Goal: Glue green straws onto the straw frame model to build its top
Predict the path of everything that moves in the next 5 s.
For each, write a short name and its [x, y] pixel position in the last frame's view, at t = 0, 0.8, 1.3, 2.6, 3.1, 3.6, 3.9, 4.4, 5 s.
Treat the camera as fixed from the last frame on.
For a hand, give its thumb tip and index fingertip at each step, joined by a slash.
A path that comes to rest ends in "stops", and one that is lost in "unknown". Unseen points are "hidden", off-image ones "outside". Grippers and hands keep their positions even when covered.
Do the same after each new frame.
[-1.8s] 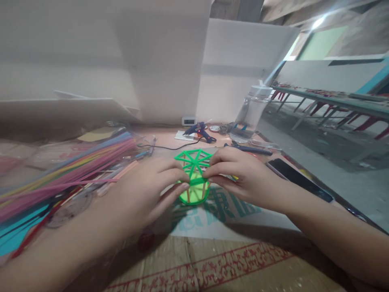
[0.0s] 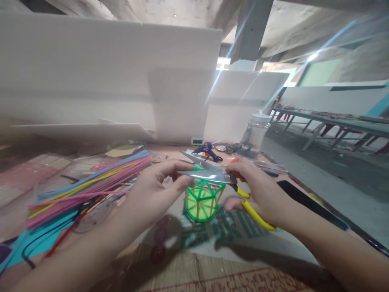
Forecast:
scissors with red and yellow handles: [232, 183] [232, 190] [240, 180] [243, 193] stops
short green straw piece: [198, 169] [203, 173] [199, 177] [190, 169] [193, 174] [204, 182] [202, 185] [201, 184] [204, 180]
left hand: [192, 176]/[196, 174] [193, 182]/[199, 179] [193, 176]/[194, 179] [189, 170]/[189, 173] [189, 174]/[189, 178] [195, 189]/[196, 193] [196, 188]/[196, 192] [195, 188]/[194, 190] [195, 184]/[201, 183]
right hand: [226, 212]/[224, 177] [219, 214]/[225, 194] [236, 183]/[239, 178] [214, 177]/[214, 171] [277, 155]/[260, 168] [211, 177]/[210, 178] [219, 159]/[225, 165] [257, 144]/[268, 157] [239, 174]/[239, 178]

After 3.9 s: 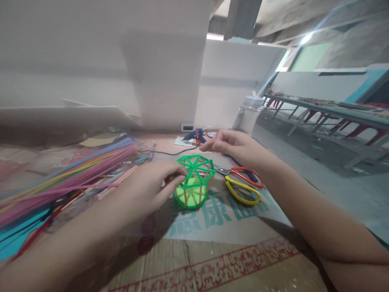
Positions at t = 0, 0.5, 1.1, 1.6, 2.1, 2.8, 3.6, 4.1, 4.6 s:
short green straw piece: [191, 173] [190, 172] [193, 167] [193, 173] [192, 182] [193, 183] [191, 186] stops
left hand: [184, 177]/[185, 180] [183, 176]/[183, 178] [183, 173]/[190, 171] [184, 174]/[189, 174] [185, 178]/[180, 188] [186, 183]/[183, 188] [182, 189]/[185, 189] [181, 181]/[183, 184] [186, 180]/[180, 188]
right hand: [209, 144]/[216, 151] [251, 126]/[262, 140] [231, 159]/[231, 163] [200, 177]/[201, 180] [198, 180]/[201, 183] [203, 179]/[200, 184] [201, 181]/[199, 186] [197, 183]/[195, 188] [198, 183]/[197, 188]

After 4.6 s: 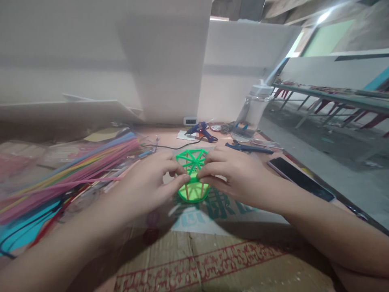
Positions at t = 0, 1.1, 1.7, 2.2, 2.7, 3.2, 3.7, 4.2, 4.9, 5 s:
blue hot glue gun: [200, 131] [200, 131] [200, 131] [200, 131] [200, 131] [197, 128] [234, 111] [228, 130] [216, 162] [216, 163]
short green straw piece: [193, 180] [197, 179] [198, 179] [196, 180] [197, 179] [198, 179] [176, 153] [183, 150] stops
left hand: [189, 175]/[182, 183] [188, 173]/[182, 182] [188, 173]/[181, 183] [189, 173]/[181, 183] [188, 173]/[180, 183] [188, 173]/[180, 184] [176, 156]/[169, 168] [177, 150]/[175, 161] stops
right hand: [201, 177]/[200, 182] [198, 167]/[192, 171] [223, 115]/[223, 133] [213, 144]/[212, 132] [202, 137]/[206, 130] [196, 133]/[198, 132] [229, 128]/[227, 128] unknown

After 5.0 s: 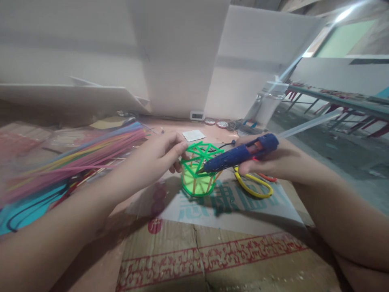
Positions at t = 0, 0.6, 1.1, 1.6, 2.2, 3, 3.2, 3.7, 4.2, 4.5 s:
blue hot glue gun: hidden [242, 153] [242, 153] [249, 151] [244, 153] [263, 126] [237, 116] [205, 126] stops
short green straw piece: [195, 145] [195, 146] [195, 145] [195, 146] [192, 147] [192, 146] [191, 146] [190, 144] [197, 156] [204, 162]
left hand: [189, 144]/[183, 156] [190, 145]/[184, 156] [190, 145]/[184, 156] [189, 146]/[184, 157] [189, 146]/[184, 157] [189, 146]/[183, 158] [187, 144]/[181, 155] [186, 145]/[179, 156] [192, 151]/[185, 161] [199, 159]/[190, 168]
right hand: [235, 174]/[229, 165] [233, 172]/[227, 163] [233, 172]/[226, 162] [236, 171]/[229, 162] [234, 172]/[228, 162] [242, 140]/[241, 146] [230, 125]/[228, 130] [204, 133]/[205, 131] [239, 124]/[240, 123] [214, 163]/[211, 164]

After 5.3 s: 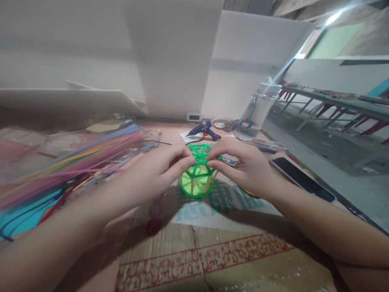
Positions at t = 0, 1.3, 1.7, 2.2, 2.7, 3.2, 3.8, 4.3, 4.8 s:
short green straw piece: [200, 162] [200, 174] [199, 175] [197, 175] [196, 175] [203, 173] [201, 173] [198, 175] [199, 175]
left hand: [196, 160]/[190, 169] [178, 166]/[185, 168] [183, 170]/[188, 170] [189, 175]/[192, 178] [190, 174]/[193, 173] [193, 165]/[186, 169] [193, 165]/[189, 172] [181, 163]/[190, 167] [193, 176]/[192, 179]
right hand: [207, 162]/[209, 164] [208, 170]/[207, 175] [210, 169]/[206, 175] [207, 175]/[201, 177] [207, 174]/[199, 176] [213, 164]/[210, 165] [217, 165]/[211, 166] [214, 169]/[208, 171] [211, 175]/[205, 176]

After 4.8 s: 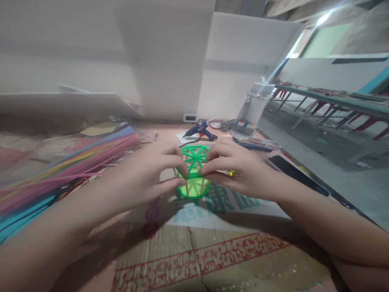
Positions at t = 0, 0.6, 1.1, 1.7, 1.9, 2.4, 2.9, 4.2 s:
left hand: [187, 177]/[187, 180] [188, 178]/[189, 181] [187, 181]/[184, 175] [180, 154]/[177, 160] [185, 152]/[178, 163] [182, 154]/[189, 158] [186, 161]/[176, 168] [141, 122]/[149, 111]
right hand: [205, 175]/[199, 177] [204, 176]/[207, 173] [208, 172]/[212, 167] [211, 133]/[208, 131] [208, 131]/[211, 132] [215, 167]/[209, 156] [209, 170]/[204, 157] [215, 159]/[213, 148]

